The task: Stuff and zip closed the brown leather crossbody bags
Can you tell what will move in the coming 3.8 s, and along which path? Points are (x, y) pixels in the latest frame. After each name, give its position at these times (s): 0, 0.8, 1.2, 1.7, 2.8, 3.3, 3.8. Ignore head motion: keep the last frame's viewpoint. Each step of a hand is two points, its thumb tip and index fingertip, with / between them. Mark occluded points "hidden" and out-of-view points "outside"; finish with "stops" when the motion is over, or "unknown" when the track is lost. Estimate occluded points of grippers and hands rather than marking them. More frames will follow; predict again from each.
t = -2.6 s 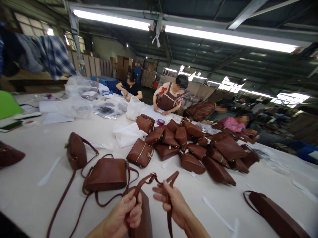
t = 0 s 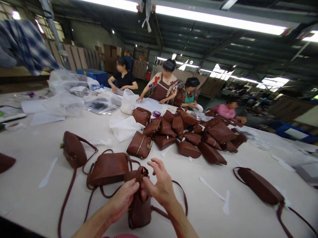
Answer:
brown leather crossbody bag: (139, 202) (133, 190) (135, 194) (122, 200) (123, 210) (127, 206) (121, 200)
left hand: (142, 182)/(144, 188) (125, 162)/(126, 165) (135, 166)/(135, 172) (125, 168)/(124, 174) (144, 176)/(143, 184) (141, 166)/(139, 173) (135, 162)/(133, 166)
right hand: (147, 178)/(146, 166) (163, 223)/(161, 222) (142, 216)/(134, 205) (148, 215)/(145, 221) (148, 164)/(150, 158) (146, 165)/(148, 160) (150, 207)/(146, 211)

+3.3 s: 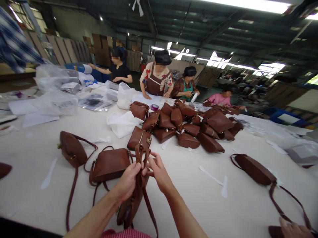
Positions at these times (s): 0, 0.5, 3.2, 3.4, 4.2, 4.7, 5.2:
brown leather crossbody bag: (131, 202) (125, 196) (157, 187) (155, 190) (147, 197) (147, 197) (143, 198)
white paper strip: (211, 175) (211, 175) hidden (205, 168) (152, 193) (155, 189) (148, 180)
left hand: (143, 162)/(142, 168) (136, 158)/(134, 162) (146, 173)/(142, 179) (147, 173)/(143, 177) (150, 181)/(152, 179) (147, 171)/(143, 170) (144, 169)/(144, 172)
right hand: (148, 160)/(150, 154) (154, 199)/(151, 204) unknown

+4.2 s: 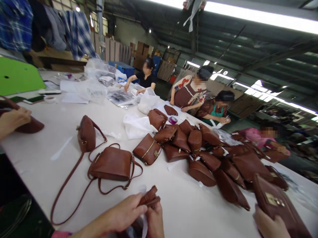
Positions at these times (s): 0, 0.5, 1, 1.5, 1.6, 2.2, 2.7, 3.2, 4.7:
brown leather crossbody bag: (137, 225) (137, 223) (132, 223) (134, 232) (133, 234) (145, 237) stops
white paper strip: (145, 227) (150, 224) (145, 207) (145, 227) (145, 228) (149, 210) (145, 210) (147, 213) (147, 216)
left hand: (146, 207)/(149, 204) (147, 191)/(142, 186) (144, 188)/(143, 190) (143, 203)/(140, 202) (142, 205)/(140, 204) (145, 213)/(142, 215) (143, 199)/(142, 205) (142, 201)/(142, 206) (142, 203)/(142, 208)
right hand: (144, 195)/(141, 197) (146, 198)/(145, 195) (145, 200)/(145, 204) (147, 237)/(140, 210) (145, 237)/(139, 214) (151, 203)/(149, 207) (145, 204)/(148, 216) stops

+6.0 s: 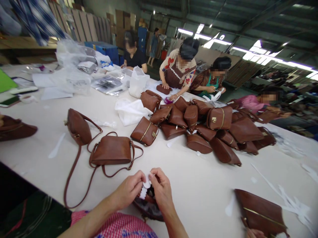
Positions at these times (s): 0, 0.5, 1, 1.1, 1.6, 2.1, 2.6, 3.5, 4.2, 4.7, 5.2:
brown leather crossbody bag: (149, 205) (156, 208) (150, 198) (150, 198) (154, 204) (155, 202) (151, 204) (152, 199) (152, 196) (157, 201) (151, 196)
white paper strip: (145, 188) (150, 187) (142, 174) (143, 175) (155, 189) (158, 193) (155, 193) (150, 194) (152, 197) (153, 199) (150, 193)
left hand: (141, 183)/(144, 186) (147, 199)/(151, 196) (141, 187)/(141, 173) (141, 190)/(145, 174) (147, 203)/(155, 201) (149, 201)/(154, 199) (151, 200)/(154, 199) (141, 190)/(140, 194) (172, 208)/(174, 206) (157, 195)/(159, 193) (137, 179)/(146, 176)
right hand: (150, 174)/(150, 178) (155, 172)/(155, 178) (162, 202)/(159, 184) (161, 200)/(155, 193) (155, 199)/(162, 171) (173, 198)/(171, 198) (164, 201)/(159, 194) (169, 208)/(160, 191) (183, 217)/(182, 211) (179, 217)/(176, 216) (164, 218)/(163, 199)

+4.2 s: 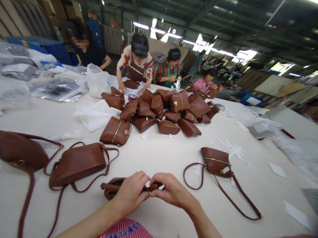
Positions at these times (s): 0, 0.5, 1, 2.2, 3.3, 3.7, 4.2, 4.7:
brown leather crossbody bag: (124, 190) (130, 192) (126, 191) (125, 196) (121, 194) (119, 193) (123, 199) (127, 209)
white paper strip: (126, 191) (127, 192) (126, 189) (121, 195) (120, 189) (119, 192) (118, 180) hidden
left hand: (146, 192)/(148, 189) (129, 187)/(132, 185) (109, 181)/(119, 174) (119, 203)/(118, 215) (147, 196)/(148, 197) (144, 188)/(147, 191) (141, 192)/(142, 191) (125, 196)/(123, 200)
right hand: (153, 194)/(152, 190) (152, 196)/(151, 196) (143, 204)/(138, 188) (146, 201)/(144, 196) (157, 192)/(152, 194) (139, 207)/(151, 181) (137, 197)/(137, 194) (141, 213)/(141, 219)

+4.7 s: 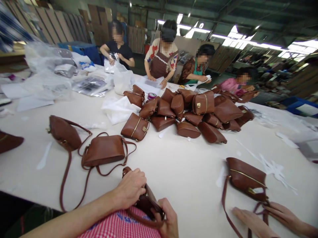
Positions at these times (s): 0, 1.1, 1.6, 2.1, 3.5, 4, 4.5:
brown leather crossbody bag: (144, 200) (138, 198) (138, 195) (137, 195) (134, 186) (142, 196) (137, 197)
left hand: (143, 188)/(142, 191) (132, 181)/(137, 189) (145, 205)/(142, 208) (139, 197)/(143, 201) (151, 198)/(149, 200) (139, 192)/(137, 196) (144, 194)/(140, 194)
right hand: (156, 207)/(156, 213) (146, 207)/(143, 189) (147, 204)/(148, 186) (152, 208)/(148, 186) (151, 205)/(146, 194) (152, 204)/(147, 190) (143, 203)/(143, 187)

